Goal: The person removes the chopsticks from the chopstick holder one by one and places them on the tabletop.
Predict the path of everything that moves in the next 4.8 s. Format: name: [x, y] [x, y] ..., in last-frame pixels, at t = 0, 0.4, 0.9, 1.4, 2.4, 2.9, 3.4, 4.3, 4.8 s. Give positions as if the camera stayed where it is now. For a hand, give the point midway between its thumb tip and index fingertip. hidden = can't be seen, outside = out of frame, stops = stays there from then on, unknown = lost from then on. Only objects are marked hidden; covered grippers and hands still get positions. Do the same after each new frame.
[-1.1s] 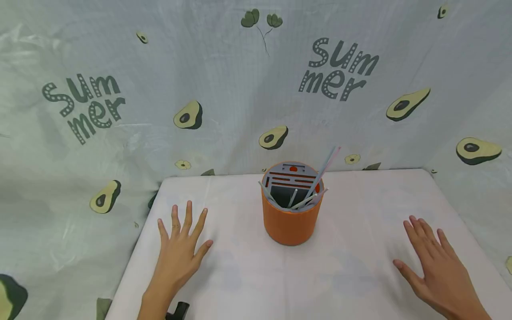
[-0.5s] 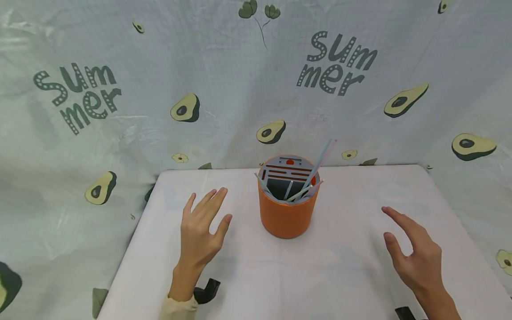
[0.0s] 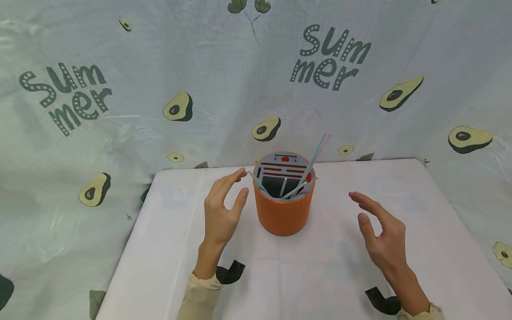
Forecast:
pale green straw-like chopstick: [258, 183] [258, 183] [259, 183] [261, 182] [255, 164] [242, 156] [213, 153] [218, 196] [214, 211]
left hand: [243, 179] [252, 180] [260, 184] [260, 182] [248, 163] [230, 155] [198, 149] [210, 177] [210, 192]
right hand: [352, 202] [333, 186] [315, 178] [309, 177] stops

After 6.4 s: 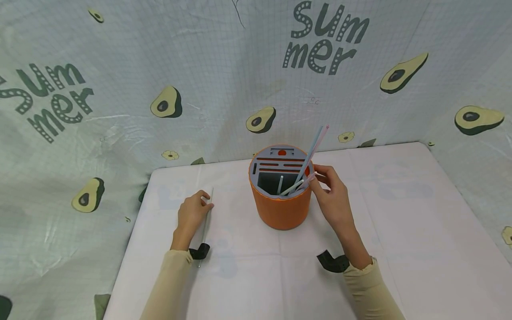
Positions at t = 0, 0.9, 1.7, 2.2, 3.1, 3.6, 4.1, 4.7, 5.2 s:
pale green straw-like chopstick: [206, 224] [211, 192] stops
light blue straw-like chopstick: [280, 184] [280, 184] [280, 184] [280, 184] [279, 179] [271, 183] [247, 183] [216, 174] [226, 194]
left hand: [207, 202] [210, 185] [245, 183] [272, 190] [275, 188] [271, 188] [247, 185] [215, 171] [222, 174]

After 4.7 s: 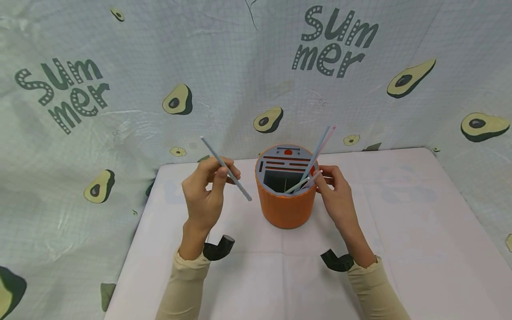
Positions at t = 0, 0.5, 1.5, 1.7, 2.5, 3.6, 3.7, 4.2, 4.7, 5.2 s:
light blue straw-like chopstick: [226, 169] [233, 190] [227, 210] [227, 214] [225, 214] stops
left hand: [227, 166] [231, 170] [229, 194] [229, 198] [220, 202] [220, 201] [220, 199] [229, 187] [253, 181] [286, 191]

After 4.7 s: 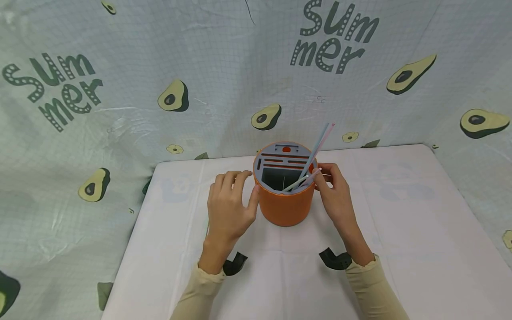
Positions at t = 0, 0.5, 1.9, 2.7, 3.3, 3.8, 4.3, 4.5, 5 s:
pale green straw-like chopstick: [297, 183] [297, 183] [259, 154] [219, 146] [218, 172] [203, 192] [192, 202] [191, 206] [195, 215]
left hand: [251, 180] [285, 189] [262, 159] [218, 142] [216, 159] [201, 180] [190, 190] [189, 194] [192, 203]

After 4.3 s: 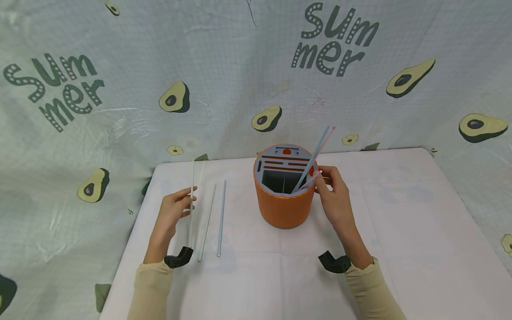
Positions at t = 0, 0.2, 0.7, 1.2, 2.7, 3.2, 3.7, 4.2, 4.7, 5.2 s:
pale green straw-like chopstick: [192, 204] [190, 207] [195, 217] [196, 218] hidden hidden [195, 220] stops
left hand: [190, 191] [188, 196] [192, 205] [195, 207] [208, 185] [228, 178] [255, 175] [276, 177] [290, 178] [299, 181]

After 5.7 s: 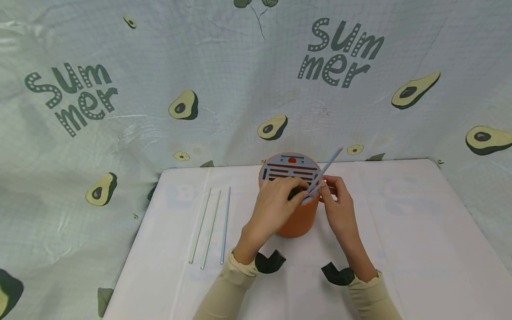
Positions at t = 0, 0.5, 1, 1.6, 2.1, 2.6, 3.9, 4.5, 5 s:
pink straw-like chopstick: [324, 172] [318, 172] [313, 166] [296, 155] [278, 149] [270, 154] [216, 192] [200, 207] [190, 215]
left hand: [305, 191] [303, 193] [302, 186] [293, 170] [284, 167] [273, 173] [217, 196] [199, 207] [188, 218]

